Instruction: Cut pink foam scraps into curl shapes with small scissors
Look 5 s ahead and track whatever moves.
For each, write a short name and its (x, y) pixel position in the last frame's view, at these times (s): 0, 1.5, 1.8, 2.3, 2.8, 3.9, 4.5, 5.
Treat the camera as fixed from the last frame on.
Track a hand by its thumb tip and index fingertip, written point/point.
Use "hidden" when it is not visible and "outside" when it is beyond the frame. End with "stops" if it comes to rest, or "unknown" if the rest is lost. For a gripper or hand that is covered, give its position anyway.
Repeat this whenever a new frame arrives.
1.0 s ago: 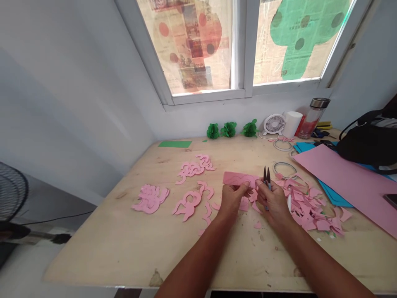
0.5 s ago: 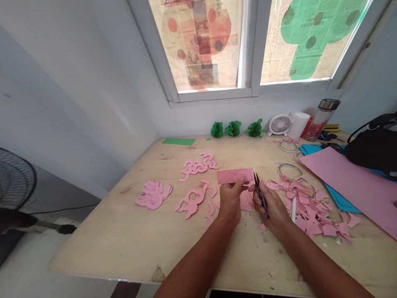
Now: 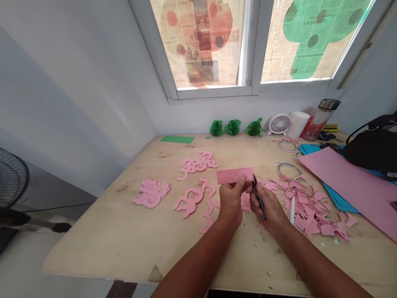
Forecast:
left hand: (247, 178)/(249, 183) (249, 179)/(251, 187) (249, 178)/(252, 187) (248, 177)/(252, 187) (247, 178)/(251, 187) (249, 177)/(253, 190) stops

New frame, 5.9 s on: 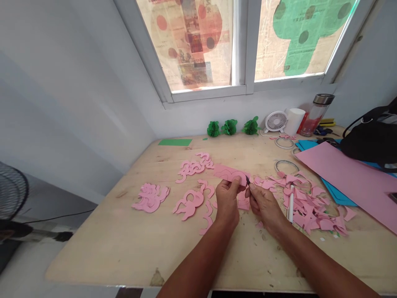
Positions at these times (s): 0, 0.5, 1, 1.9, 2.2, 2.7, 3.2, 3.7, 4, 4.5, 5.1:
pink foam piece with drawn pattern: (231, 174) (231, 175) (231, 174) (233, 174) (234, 174) (235, 173) (237, 174) (236, 174) (237, 174) stops
left hand: (241, 177)/(239, 184) (245, 180)/(244, 191) (243, 182)/(242, 192) (244, 184)/(242, 193) (246, 183)/(242, 191) (245, 181)/(242, 187) (247, 183)/(244, 190) (247, 184)/(244, 190) (247, 182)/(244, 189) (245, 180)/(242, 187) (245, 181)/(241, 188)

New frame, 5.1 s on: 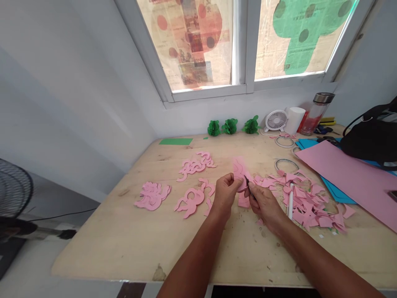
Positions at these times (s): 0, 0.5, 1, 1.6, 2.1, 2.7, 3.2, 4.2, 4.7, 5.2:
pink foam piece with drawn pattern: (240, 173) (241, 174) (241, 174) (240, 176) (241, 177) (241, 178) (242, 179) (246, 178) (248, 180) (248, 180)
small black scissors: (249, 187) (248, 187) (247, 188) (246, 189) (246, 189) (246, 188) (246, 189) (253, 183) (257, 180) (256, 184)
left hand: (245, 179)/(241, 186) (243, 179)/(239, 186) (241, 179)/(238, 185) (241, 179)/(236, 186) (241, 179)/(235, 187) (241, 179)/(237, 186) (240, 179)/(238, 186) (245, 180)/(242, 188) (250, 184)/(245, 198) (251, 182)/(247, 201)
right hand: (250, 183)/(247, 196) (248, 184)/(246, 197) (248, 185)/(247, 199) (248, 186)/(245, 200) (247, 186)/(245, 201) (247, 186)/(246, 201) (247, 186)/(246, 202) (253, 181)/(258, 198) (257, 179)/(260, 196) (255, 182)/(258, 197)

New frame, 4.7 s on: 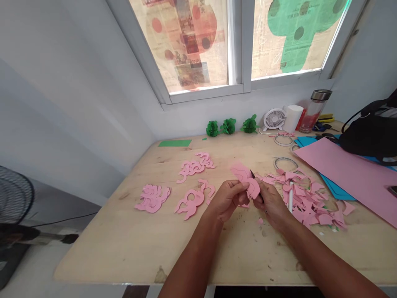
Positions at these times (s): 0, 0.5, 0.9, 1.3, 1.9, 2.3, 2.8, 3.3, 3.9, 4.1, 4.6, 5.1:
small black scissors: (255, 180) (254, 184) (255, 187) (254, 188) (253, 191) (253, 191) (253, 191) (254, 191) (253, 191) (252, 191) (250, 186) (249, 184)
left hand: (248, 183)/(244, 197) (249, 182)/(245, 201) (248, 182)/(244, 197) (246, 180)/(245, 184) (248, 181)/(246, 186) (247, 181)/(244, 188) (247, 182)/(244, 189) (248, 181)/(244, 190) (246, 182)/(243, 188) (245, 181)/(244, 187) stops
right hand: (255, 178)/(258, 196) (253, 181)/(256, 196) (252, 182)/(257, 197) (251, 182)/(254, 198) (252, 182)/(248, 197) (250, 184)/(255, 203) (252, 183)/(255, 203) (253, 182)/(255, 204) (250, 184)/(254, 203) (249, 185)/(249, 199) stops

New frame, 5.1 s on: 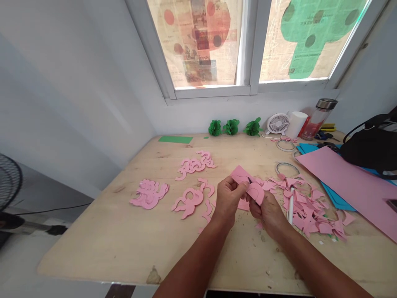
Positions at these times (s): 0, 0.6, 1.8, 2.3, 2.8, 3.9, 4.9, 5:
pink foam piece with drawn pattern: (247, 184) (245, 184) (244, 187) (245, 188) (246, 188) (243, 188) stops

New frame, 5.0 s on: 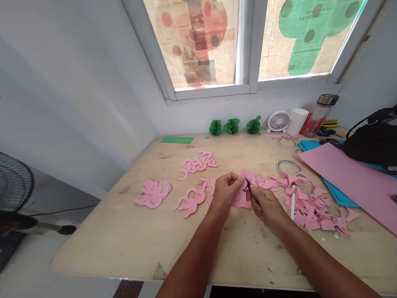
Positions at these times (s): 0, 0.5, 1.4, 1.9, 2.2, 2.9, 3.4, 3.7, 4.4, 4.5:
pink foam piece with drawn pattern: (242, 188) (242, 189) (249, 192) (251, 193) (252, 195) (251, 195) (254, 194) stops
small black scissors: (250, 189) (250, 189) (255, 189) (257, 188) (257, 189) (256, 189) (256, 184) stops
right hand: (251, 186)/(248, 200) (250, 185)/(248, 201) (254, 184)/(258, 201) (255, 184)/(256, 199) (255, 184)/(258, 201) (254, 184)/(257, 200) (255, 184)/(249, 196) stops

